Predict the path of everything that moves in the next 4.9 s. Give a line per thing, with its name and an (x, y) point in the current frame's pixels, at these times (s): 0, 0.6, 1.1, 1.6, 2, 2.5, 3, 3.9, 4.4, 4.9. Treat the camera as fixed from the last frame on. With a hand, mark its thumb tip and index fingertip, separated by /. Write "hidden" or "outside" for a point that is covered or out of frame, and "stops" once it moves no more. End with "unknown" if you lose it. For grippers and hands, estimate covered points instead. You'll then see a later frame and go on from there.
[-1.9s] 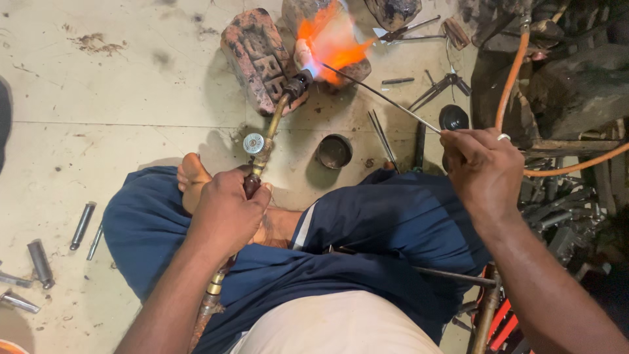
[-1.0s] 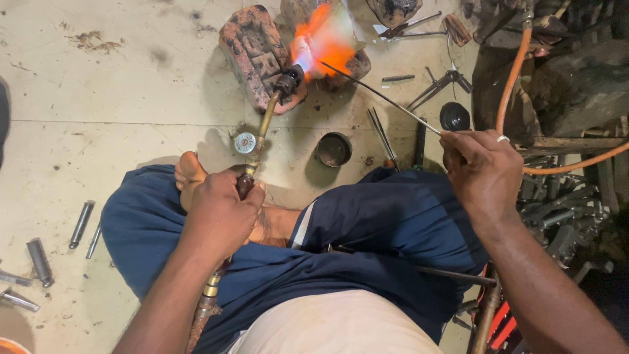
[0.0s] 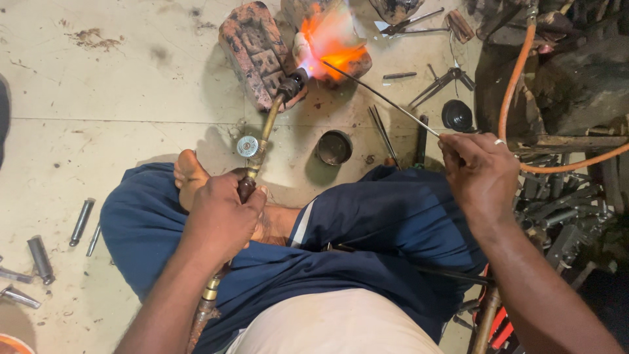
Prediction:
brass gas torch: (257, 158) (258, 160) (244, 157) (254, 167) (260, 167) (260, 165) (262, 166) (213, 129) (255, 140) (262, 138)
long thin metal rod: (385, 98) (386, 100) (390, 102) (387, 104) (382, 103) (383, 105) (386, 106) (396, 84) (397, 73) (396, 71)
left hand: (266, 186)/(252, 197) (265, 192)/(253, 203) (254, 189)/(245, 207) (262, 201)/(253, 222) (267, 201)/(256, 216) (267, 198)/(256, 218) (269, 199)/(261, 214) (230, 164)/(226, 184) (264, 168)/(251, 178) (270, 167)/(258, 177)
right hand: (447, 143)/(445, 135) (444, 147)/(445, 139) (445, 150)/(446, 141) (443, 152)/(445, 144) (439, 151)/(440, 142) (441, 151)/(441, 144) (443, 152)/(445, 144) (465, 138)/(470, 134) (475, 119)/(470, 118) (472, 115)/(469, 112)

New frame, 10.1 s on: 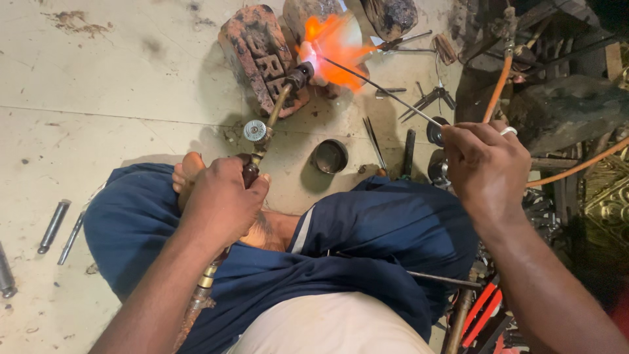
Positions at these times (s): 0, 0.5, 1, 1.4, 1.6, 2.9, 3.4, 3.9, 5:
brass gas torch: (259, 146) (255, 142) (242, 137) (252, 139) (251, 140) (253, 147) (235, 143) (248, 145) (259, 147)
long thin metal rod: (386, 91) (389, 95) (385, 74) (386, 74) (384, 63) (380, 51) (379, 53) (388, 50) (392, 58)
left hand: (267, 177)/(250, 185) (264, 172)/(247, 185) (253, 168)/(238, 177) (259, 172)/(245, 178) (259, 173)/(245, 182) (262, 177)/(248, 179) (246, 176)/(232, 185) (255, 179)/(240, 180) (264, 181)/(248, 184)
right hand: (450, 131)/(447, 137) (452, 136)/(451, 138) (456, 115)/(449, 117) (458, 108)/(451, 114) (457, 97)/(454, 101) (474, 52)/(456, 53) (470, 60)/(453, 57) (480, 54)/(467, 57) (468, 93)/(464, 84)

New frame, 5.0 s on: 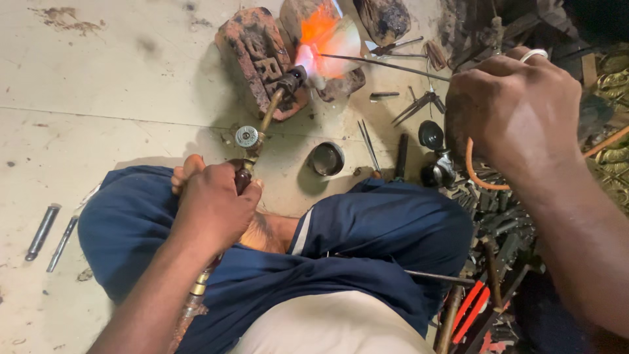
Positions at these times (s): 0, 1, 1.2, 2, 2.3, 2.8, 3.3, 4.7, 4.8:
long thin metal rod: (388, 64) (389, 66) (391, 67) (391, 69) (389, 72) (390, 71) (388, 72) (386, 75) (386, 77)
right hand: (461, 99)/(457, 91) (463, 96)/(458, 92) (464, 90)/(460, 89) (462, 85)/(461, 89) (459, 92)/(457, 93) (459, 96)/(454, 90) (459, 96)/(452, 90) (459, 99)/(451, 97) (454, 100)/(453, 103)

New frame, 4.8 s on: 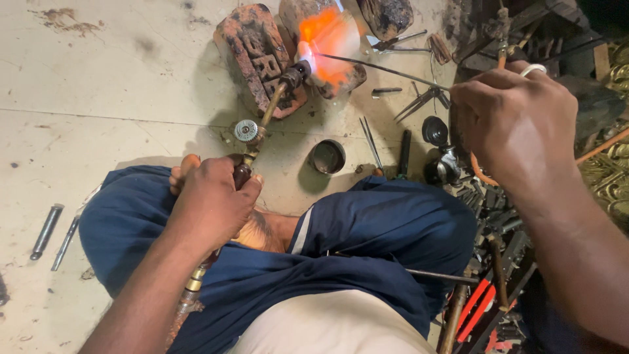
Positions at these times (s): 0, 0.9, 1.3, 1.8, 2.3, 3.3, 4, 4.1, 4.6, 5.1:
long thin metal rod: (388, 69) (391, 93) (385, 90) (388, 93) (387, 91) (387, 86) stops
left hand: (259, 178)/(243, 183) (256, 177)/(241, 181) (255, 175)/(240, 181) (258, 173)/(240, 177) (259, 174)/(242, 178) (261, 173)/(240, 175) (260, 173)/(239, 168) (260, 172)/(240, 170) (262, 174)/(238, 171) (259, 173)/(236, 174)
right hand: (460, 91)/(459, 94) (457, 136)/(450, 135) (451, 133)/(447, 133) (451, 138)/(446, 135) (452, 131)/(446, 133) (452, 125)/(448, 125) (460, 121)/(452, 125) (457, 121)/(453, 125) (461, 122)/(453, 124) (460, 120)/(455, 120)

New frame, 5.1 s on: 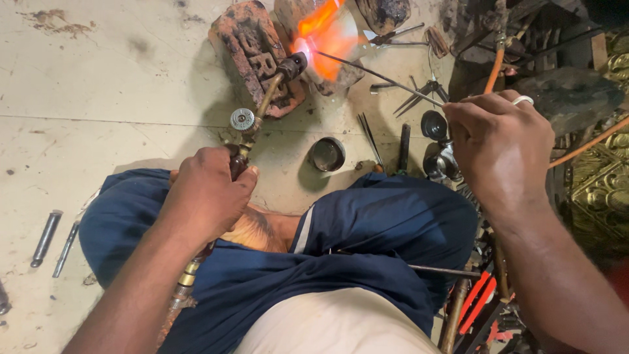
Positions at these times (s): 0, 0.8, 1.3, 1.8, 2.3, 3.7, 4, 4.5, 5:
brass gas torch: (248, 135) (245, 134) (246, 134) (245, 134) (247, 135) (249, 138) (247, 138) (248, 139) (228, 138)
long thin metal rod: (384, 78) (383, 76) (384, 77) (382, 78) (381, 75) (384, 86) (383, 87) (383, 89) (387, 106)
left hand: (254, 171)/(231, 172) (250, 171)/(230, 175) (252, 169)/(231, 176) (250, 171)/(231, 176) (253, 170)/(232, 170) (253, 174)/(232, 178) (253, 174)/(232, 174) (253, 177)/(232, 180) (236, 176)/(221, 197)
right hand: (456, 114)/(450, 114) (454, 104)/(449, 107) (453, 104)/(450, 107) (455, 107)/(449, 111) (455, 104)/(447, 108) (450, 126)/(446, 127) (447, 128)/(445, 128) (446, 131)/(443, 129) (455, 154)/(452, 152)

